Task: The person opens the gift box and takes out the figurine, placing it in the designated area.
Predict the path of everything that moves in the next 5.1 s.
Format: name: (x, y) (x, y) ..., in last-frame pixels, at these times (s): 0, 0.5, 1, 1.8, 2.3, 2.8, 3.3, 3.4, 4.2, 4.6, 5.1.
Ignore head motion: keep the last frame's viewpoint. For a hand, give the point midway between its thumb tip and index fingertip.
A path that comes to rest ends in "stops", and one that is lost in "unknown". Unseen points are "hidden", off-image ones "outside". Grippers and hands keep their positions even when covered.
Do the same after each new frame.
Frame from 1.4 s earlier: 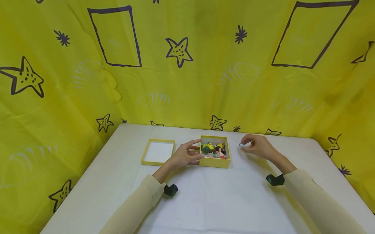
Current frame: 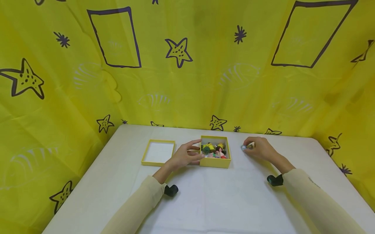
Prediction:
right hand: (247, 149) (247, 149) (248, 149) (247, 142) (243, 137) (234, 136) (227, 136) (226, 137) (218, 147) (218, 150) (218, 153)

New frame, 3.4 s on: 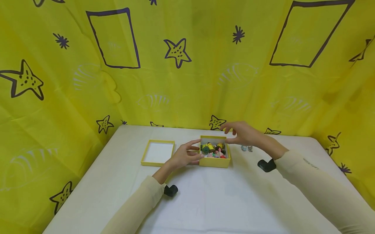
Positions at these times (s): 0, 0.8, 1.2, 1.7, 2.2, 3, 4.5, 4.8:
right hand: (225, 137) (218, 146) (217, 150) (217, 153) (219, 155) (220, 156) (221, 149) (223, 145)

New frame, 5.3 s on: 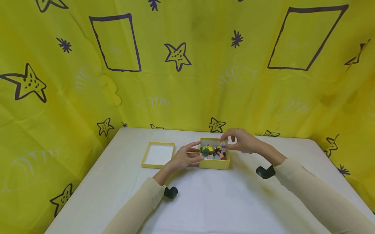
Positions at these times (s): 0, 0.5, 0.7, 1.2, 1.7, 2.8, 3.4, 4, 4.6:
cream and purple figurine: (224, 145) (233, 146) (238, 146) (249, 149) (255, 155) (253, 160) stops
right hand: (226, 145) (236, 146) (241, 147) (252, 150) (259, 155) stops

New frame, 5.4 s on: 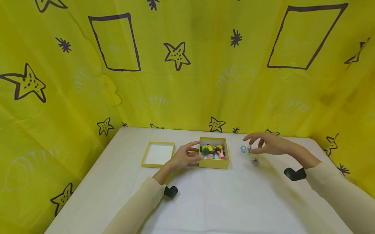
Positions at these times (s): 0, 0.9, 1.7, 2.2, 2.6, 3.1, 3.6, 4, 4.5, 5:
right hand: (250, 148) (230, 139) (220, 144) (218, 150) (219, 155) (221, 158) (223, 159) (223, 159) (222, 158) (220, 155)

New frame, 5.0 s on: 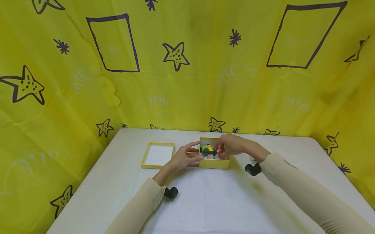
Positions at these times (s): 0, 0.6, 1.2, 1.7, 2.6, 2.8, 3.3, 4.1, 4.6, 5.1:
pink and red figurine: (220, 152) (217, 147) (221, 144) (228, 143) (242, 150) (243, 152) (246, 156) stops
right hand: (220, 156) (218, 148) (222, 145) (231, 144) (244, 151) (246, 153) (248, 156) (249, 160) stops

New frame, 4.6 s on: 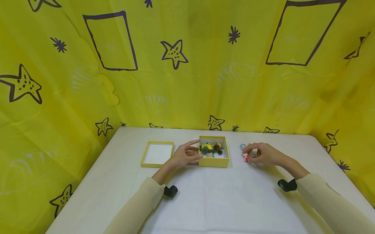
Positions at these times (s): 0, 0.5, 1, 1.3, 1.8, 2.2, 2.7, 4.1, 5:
right hand: (248, 159) (249, 158) (250, 156) (249, 154) (245, 149) (238, 146) (227, 145) (215, 155) (212, 158)

